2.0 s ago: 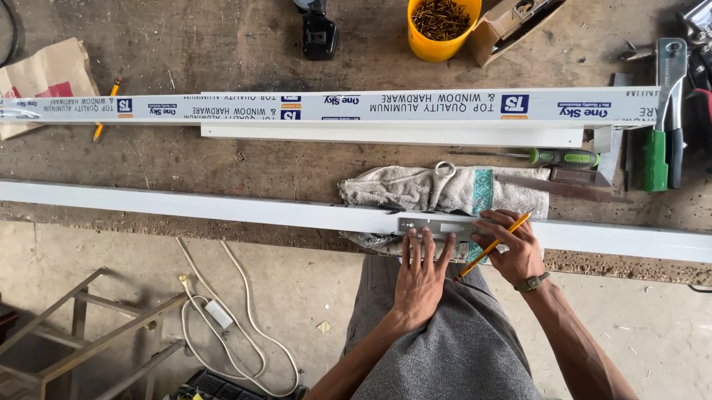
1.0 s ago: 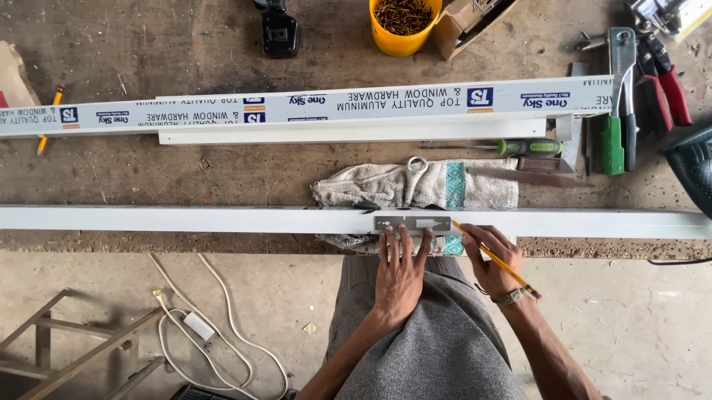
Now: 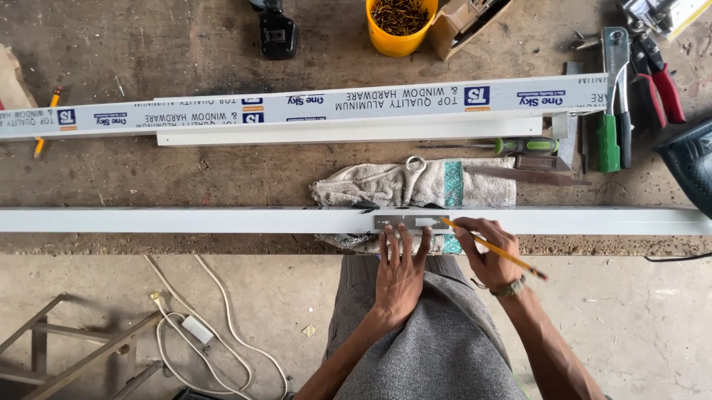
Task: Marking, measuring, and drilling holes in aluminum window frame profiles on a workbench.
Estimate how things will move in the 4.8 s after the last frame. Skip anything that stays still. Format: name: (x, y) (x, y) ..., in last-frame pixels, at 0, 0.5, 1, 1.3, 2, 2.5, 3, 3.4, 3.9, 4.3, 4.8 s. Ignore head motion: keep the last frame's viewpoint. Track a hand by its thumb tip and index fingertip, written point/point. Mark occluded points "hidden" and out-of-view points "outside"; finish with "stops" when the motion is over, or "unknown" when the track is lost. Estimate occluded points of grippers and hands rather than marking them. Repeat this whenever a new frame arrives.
yellow pencil: (494, 249) (430, 212) (431, 211) (400, 208) (395, 203) (404, 213) (407, 229) (408, 236) (462, 221) (477, 237) (507, 225)
small slotted metal plate: (411, 222) (399, 220) (395, 222) (376, 220) (376, 222) (377, 223) (379, 224) (382, 222) (406, 221) stops
right hand: (457, 230)/(452, 225) (397, 212)/(393, 208) (397, 213)/(396, 211) (374, 214)/(375, 213) (371, 210)/(374, 213) (373, 223)/(373, 223) (374, 232)/(379, 229) (381, 237)/(384, 233) (437, 211)/(431, 207) (450, 226)/(448, 214) (475, 208)/(475, 193)

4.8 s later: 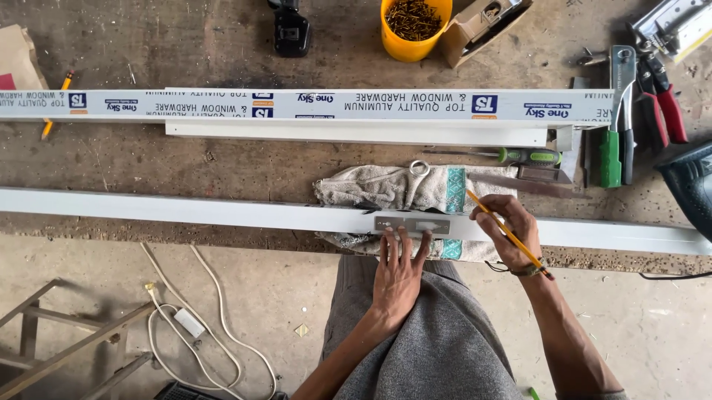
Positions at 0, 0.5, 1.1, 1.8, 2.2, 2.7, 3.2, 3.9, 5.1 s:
yellow pencil: (507, 233) (496, 220) (483, 209) (470, 207) (480, 212) (498, 219) (518, 237) (471, 243) (469, 242)
small slotted metal plate: (412, 224) (414, 224) (413, 225) (411, 224) (411, 225) (413, 224) (413, 226) (415, 226) (426, 225)
left hand: (410, 267)/(430, 231) (412, 267)/(433, 231) (407, 264)/(431, 231) (411, 262)/(429, 233) (423, 265)/(428, 233) (412, 265)/(430, 232) (405, 266)/(430, 232) (403, 272)/(430, 232) (403, 216)/(425, 226)
right hand: (477, 214)/(478, 200) (462, 213)/(450, 209) (445, 209)/(437, 211) (437, 211)/(435, 212) (450, 216)/(451, 216) (463, 217)/(462, 217) (480, 233)/(476, 230) (448, 231)/(449, 221) (446, 230)/(448, 223)

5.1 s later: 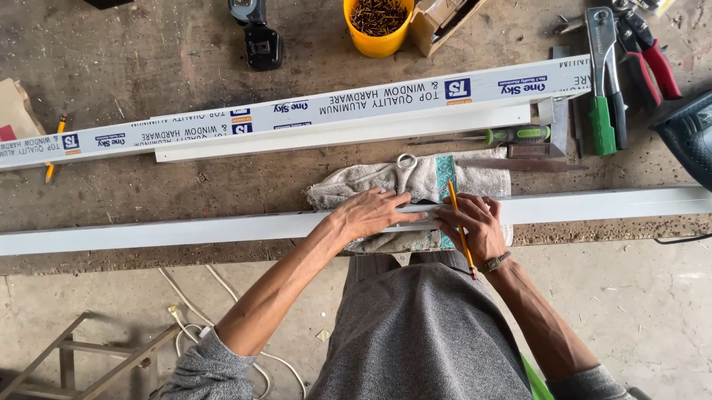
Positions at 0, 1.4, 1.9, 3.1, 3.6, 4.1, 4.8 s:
yellow pencil: (462, 229) (463, 229) (488, 232) (441, 260) (444, 260) (445, 260) (461, 261)
right hand: (437, 220)/(437, 212) (438, 222)/(437, 210) (472, 226)/(456, 212) (419, 248)/(415, 241) (421, 247)/(419, 241) (423, 246)/(420, 240) (438, 248)/(434, 241)

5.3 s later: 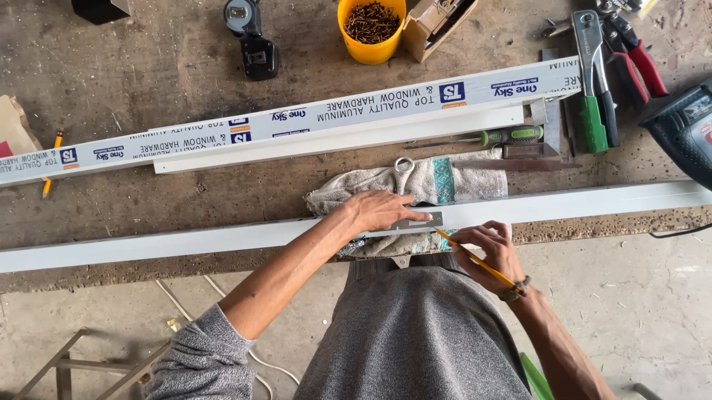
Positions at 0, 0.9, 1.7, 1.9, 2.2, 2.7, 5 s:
yellow pencil: (479, 262) (433, 260) (491, 282) (538, 253) (466, 187) (453, 168) (453, 168)
small slotted metal plate: (414, 222) (415, 221) (415, 214) (381, 201) (354, 181) (347, 183) (347, 183)
dark green electric drill: (684, 131) (684, 131) (684, 131) (684, 131) (684, 131) (684, 131) (527, 272)
left hand: (389, 218)/(427, 218) (390, 214)/(428, 219) (383, 208)/(425, 208) (367, 203)/(399, 185) (329, 191)/(351, 176) (316, 223)/(319, 207) (371, 228)/(366, 205)
right hand: (455, 249)/(451, 241) (406, 249)/(402, 242) (448, 258)/(441, 251) (502, 236)/(494, 231) (467, 194)/(469, 187) (490, 195)/(489, 179) (500, 346)/(537, 285)

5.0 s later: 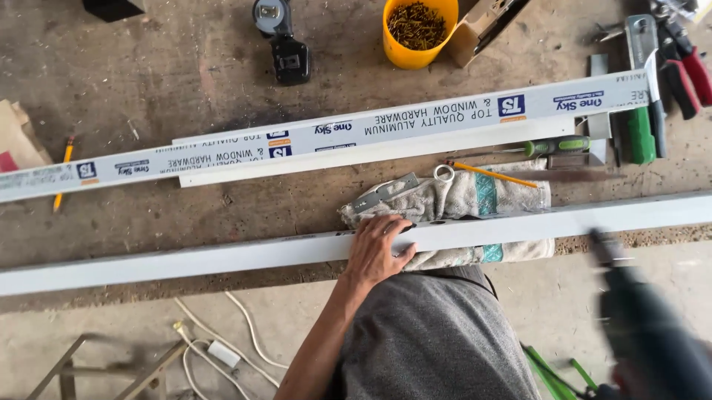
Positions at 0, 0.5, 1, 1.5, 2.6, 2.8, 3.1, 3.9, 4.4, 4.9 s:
dark green electric drill: (647, 328) (448, 314) (429, 297) (426, 291) (399, 250) (403, 257) (407, 263) (400, 248) (402, 246) (395, 240)
right hand: (579, 384)/(619, 322) (462, 359)/(476, 294) (438, 335)/(462, 285) (439, 343)/(458, 279) (422, 313)/(432, 250) (426, 316)/(435, 257) (454, 317)/(434, 263) (428, 312)/(420, 257) (409, 318)/(419, 259) (384, 325)/(415, 249)

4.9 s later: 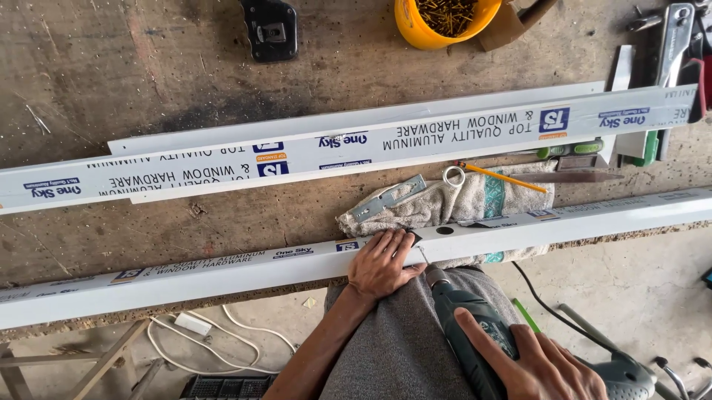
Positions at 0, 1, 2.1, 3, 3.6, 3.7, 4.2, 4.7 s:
dark green electric drill: (476, 336) (517, 371) (492, 368) (481, 361) stops
right hand: (437, 395)/(463, 302) outside/(526, 339) outside/(502, 334) outside/(488, 320) (472, 399)/(486, 317) (472, 396)/(487, 319) outside/(484, 320) outside/(474, 325)

